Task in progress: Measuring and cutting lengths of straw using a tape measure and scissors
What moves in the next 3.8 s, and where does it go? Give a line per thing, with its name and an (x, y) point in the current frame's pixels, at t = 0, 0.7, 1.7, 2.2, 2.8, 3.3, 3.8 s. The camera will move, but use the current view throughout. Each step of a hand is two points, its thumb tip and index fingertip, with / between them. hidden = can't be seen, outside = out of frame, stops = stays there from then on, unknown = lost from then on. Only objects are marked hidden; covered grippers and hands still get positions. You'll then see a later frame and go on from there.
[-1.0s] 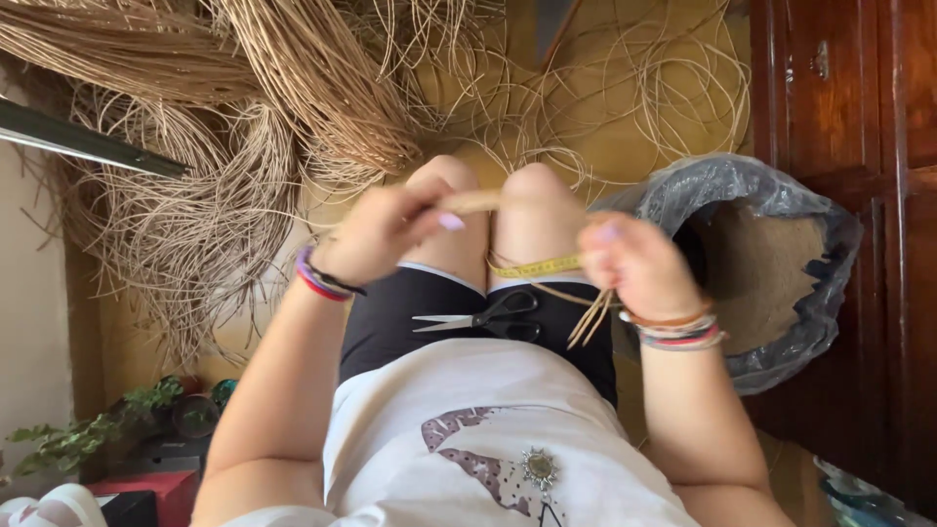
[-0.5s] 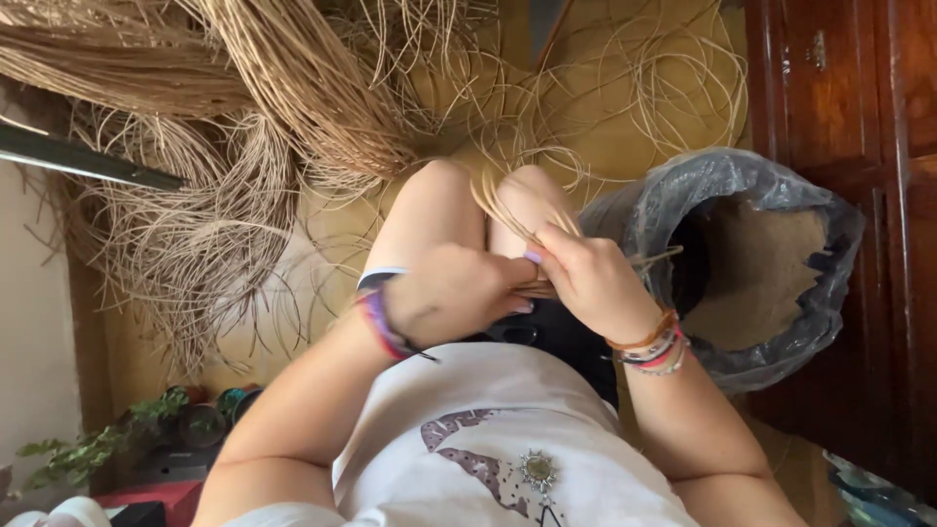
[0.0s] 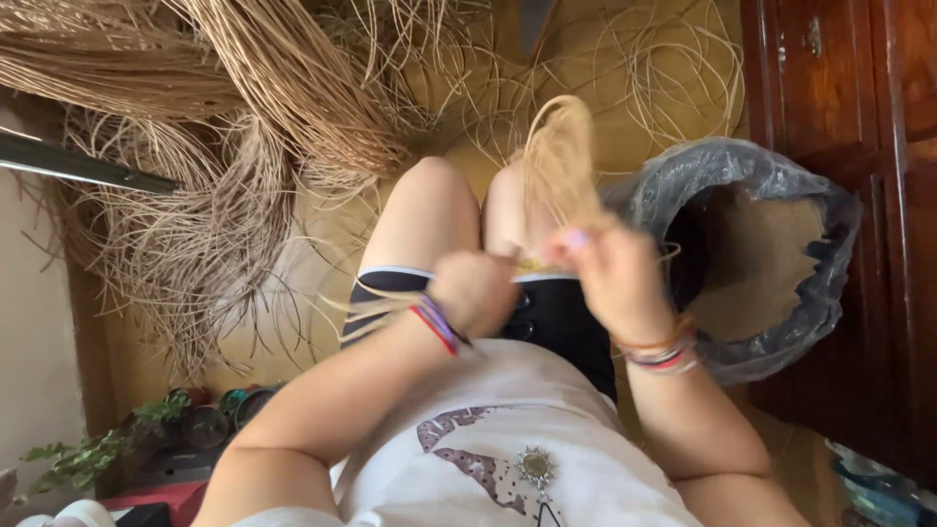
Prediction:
looped bunch of straw strands: (556, 183) (544, 225) (580, 255) (536, 278) (532, 263) (558, 206) (607, 167)
left hand: (477, 253)/(482, 242) (519, 290)/(517, 295) (409, 158)/(397, 147) (411, 220)/(435, 202) (441, 239)/(438, 243) (504, 326)/(504, 315) (515, 316)/(514, 302)
right hand: (561, 230)/(552, 244) (527, 283)/(539, 261) (672, 291)/(631, 309) (569, 318)/(590, 314) (571, 305)/(550, 305) (509, 270)/(555, 241) (542, 233)/(568, 218)

